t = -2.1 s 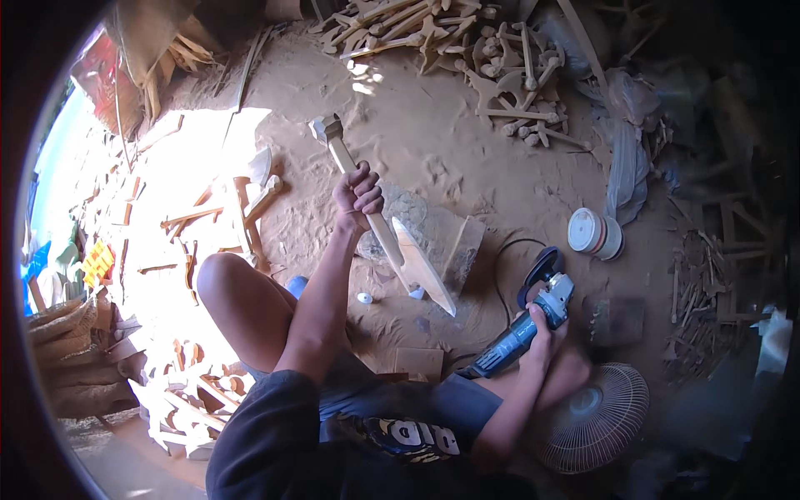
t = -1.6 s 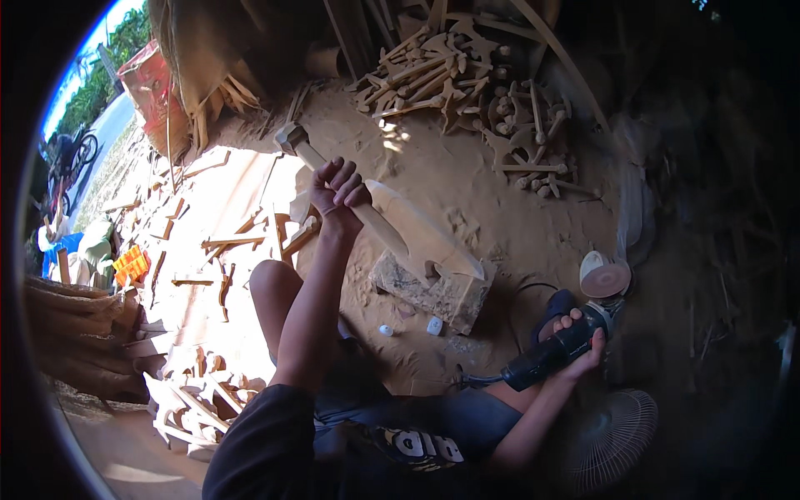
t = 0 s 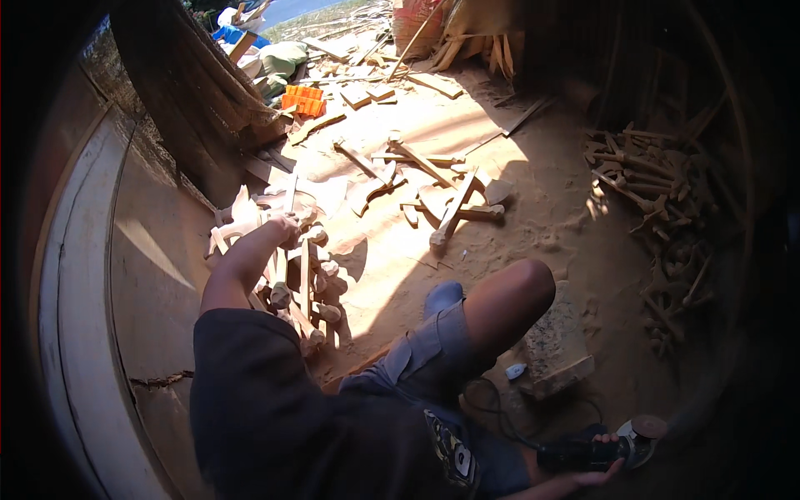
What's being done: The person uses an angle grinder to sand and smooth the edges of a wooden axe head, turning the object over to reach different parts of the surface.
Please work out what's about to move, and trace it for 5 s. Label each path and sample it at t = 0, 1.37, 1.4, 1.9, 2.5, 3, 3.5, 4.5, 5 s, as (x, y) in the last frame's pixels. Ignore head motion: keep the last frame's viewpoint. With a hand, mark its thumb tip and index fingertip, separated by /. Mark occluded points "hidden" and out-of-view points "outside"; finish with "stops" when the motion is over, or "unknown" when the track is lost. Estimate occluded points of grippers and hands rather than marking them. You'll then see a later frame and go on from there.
angle grinder: (595, 452) (585, 498) (583, 498) (581, 496) (594, 467) (556, 361) (536, 347) (581, 365) (588, 373)
wooden axe with knobbed handle: (282, 231) (267, 242) stops
wooden axe with knobbed handle: (459, 201) (473, 193) (477, 187) (590, 245) (559, 344) (556, 351) (549, 346) (540, 346) (547, 349)
left hand: (308, 254)/(307, 252) (450, 241)/(449, 238) (452, 243)/(454, 238) (555, 248)/(548, 239) (529, 311)/(526, 300) (500, 325)/(493, 322) (497, 330)/(493, 327) (496, 329)/(490, 327) (502, 328)/(491, 329)
right hand: (630, 464)/(623, 442) (612, 495)/(611, 476) (611, 497)/(610, 478) outside/(608, 490) (618, 459)/(624, 460) (545, 364)/(578, 351) (527, 354)/(559, 341) (573, 369)/(600, 364) (579, 375)/(604, 373)

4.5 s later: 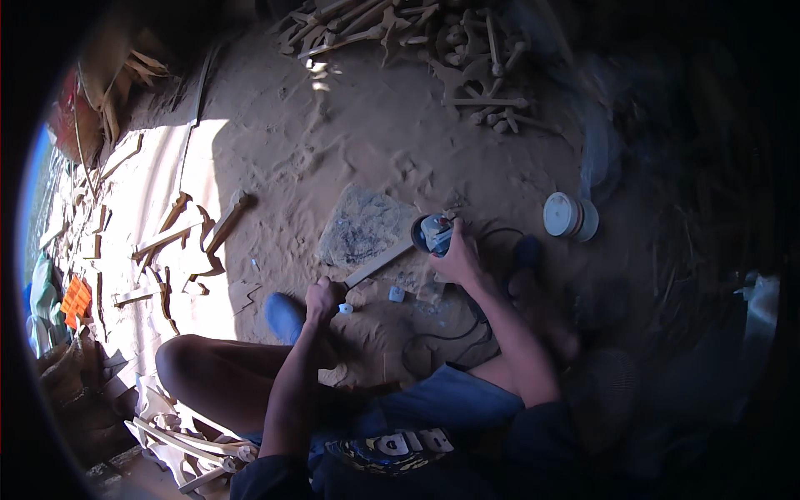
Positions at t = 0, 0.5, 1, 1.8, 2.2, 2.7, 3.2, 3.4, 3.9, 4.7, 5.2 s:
angle grinder: (441, 241) (456, 239) (475, 219) (577, 252) (438, 259) (372, 294) (400, 289) (375, 293) (382, 287) (420, 268) (442, 252)
wooden axe with knobbed handle: (391, 256) (399, 253) (401, 249) (413, 253) (383, 257) (400, 251) (424, 257) (407, 255) (409, 255) (401, 265) (400, 261)
right hand: (437, 254)/(459, 220) (449, 250)/(473, 220) (464, 224)/(489, 202) (564, 229)/(598, 219) (430, 274)/(459, 228) (378, 310)/(387, 264) (392, 305)/(403, 260) (380, 310)/(390, 264) (387, 303)/(398, 258) (418, 282)/(438, 243) (437, 265)/(462, 230)

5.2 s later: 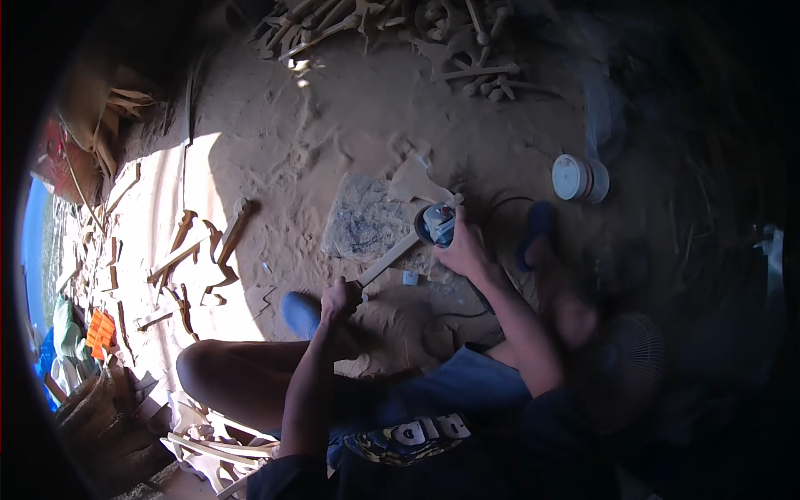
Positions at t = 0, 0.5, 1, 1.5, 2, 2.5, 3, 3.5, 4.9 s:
angle grinder: (442, 230) (475, 204) (471, 196) (442, 212) (514, 218) (552, 250) (461, 269) (414, 279) (396, 246)
wooden axe with knobbed handle: (405, 245) (406, 236) (406, 234) (388, 236) (428, 230) (387, 239) (376, 280) (370, 290) (377, 281)
left hand: (348, 279)/(353, 295) (348, 288)/(345, 294) (344, 291)/(341, 298) (343, 296)/(339, 299) (371, 271)/(362, 258) (405, 256)/(398, 257) (396, 304)/(392, 302) (393, 310)/(389, 297) (396, 310)/(389, 296)
right hand: (440, 244)/(460, 205) (465, 215)/(488, 190) (454, 204)/(477, 180) (443, 230)/(463, 197) (493, 211)/(523, 193) (584, 235)/(561, 217) (441, 278)/(475, 232) (395, 294)/(433, 239) (371, 261)/(409, 202)

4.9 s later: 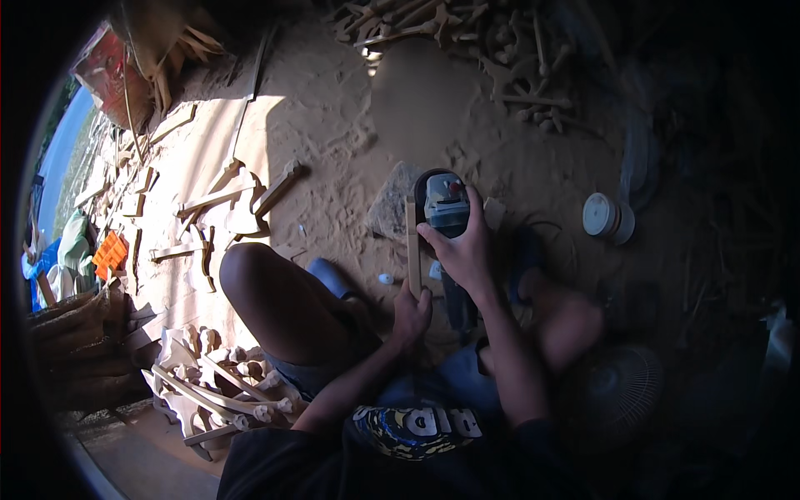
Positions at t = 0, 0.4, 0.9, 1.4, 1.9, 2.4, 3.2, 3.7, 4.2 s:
angle grinder: (449, 222) (449, 246) (450, 246) (446, 217) (520, 214) (522, 211) (473, 239) stops
wooden axe with knobbed handle: (414, 260) (412, 265) (412, 262) (415, 256) (383, 238) (318, 206) (345, 229) stops
left hand: (426, 291)/(421, 277) (425, 290)/(421, 277) (426, 289)/(422, 275) (426, 291)/(422, 282) (397, 198)/(385, 198) (371, 205)/(371, 208) (383, 225)/(379, 218) stops
right hand: (424, 230)/(468, 189) (429, 259)/(471, 210) (428, 263)/(469, 216) (425, 231)/(464, 182) (516, 208)/(542, 178) (503, 209)/(530, 186) (451, 243)/(489, 208) stops

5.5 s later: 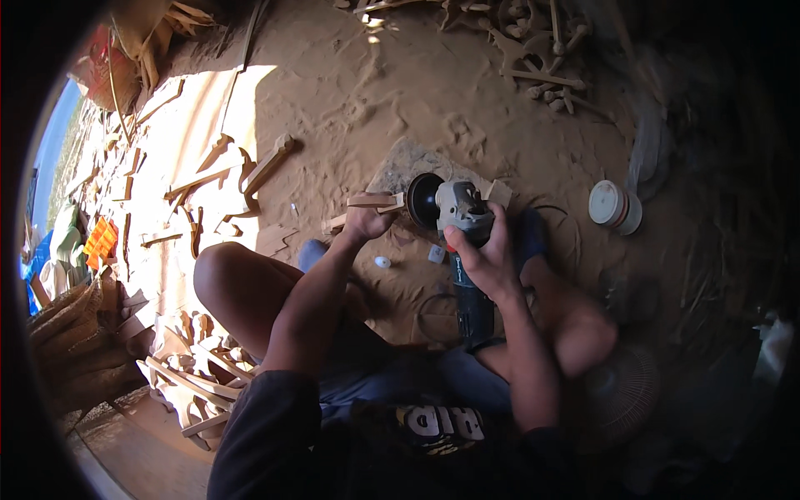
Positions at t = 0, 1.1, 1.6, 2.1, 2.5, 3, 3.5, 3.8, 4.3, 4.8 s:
angle grinder: (466, 240) (457, 235) (465, 234) (458, 233) (504, 231) (547, 241) (529, 241) (504, 243) (458, 243) (446, 242)
wooden axe with knobbed handle: (366, 209) (365, 215) (366, 213) (367, 214) (388, 195) (360, 181) (346, 115) (361, 123) (368, 133) (364, 133)
left hand: (396, 211)/(390, 211) (396, 214)/(388, 213) (394, 212)/(386, 212) (394, 214)/(386, 211) (380, 201)/(375, 184) (340, 181)/(346, 178) (356, 86)/(361, 92) (352, 81)/(367, 106) (358, 88)/(369, 115) (350, 89)/(363, 117)
right hand: (451, 229)/(475, 204) (435, 226)/(471, 196) (441, 225)/(476, 198) (432, 228)/(469, 198) (489, 215)/(520, 192) (540, 224)/(566, 205) (510, 243)/(543, 212) (478, 254)/(528, 211) (438, 261)/(482, 213) (430, 261)/(470, 211)

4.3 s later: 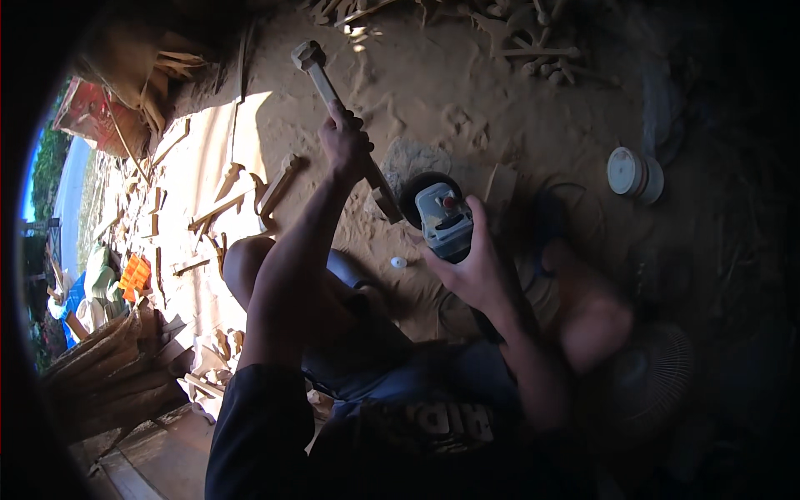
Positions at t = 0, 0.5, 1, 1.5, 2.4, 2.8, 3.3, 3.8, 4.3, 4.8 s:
angle grinder: (448, 232) (438, 233) (428, 221) (430, 219) (467, 237) (559, 210) (515, 218) (490, 224) (495, 229) (492, 220)
wooden axe with knobbed handle: (352, 140) (348, 140) (347, 143) (347, 144) (348, 138) (417, 136) (419, 127) (416, 137) (416, 145) (417, 144)
left hand: (334, 100)/(350, 123) (326, 103)/(344, 125) (326, 108)/(345, 128) (325, 108)/(343, 128) (326, 107)/(345, 120) (416, 132)/(418, 143) (390, 122)/(395, 110) (397, 135)/(400, 125) (386, 135)/(386, 129) (382, 135)/(386, 126)
right hand: (428, 253)/(470, 198) (423, 254)/(460, 198) (414, 241)/(450, 185) (413, 238)/(450, 181) (444, 256)/(486, 206) (539, 197)/(581, 176) (526, 192)/(523, 190) (487, 197)/(484, 192) (491, 200)/(489, 208) (491, 191)/(487, 202)

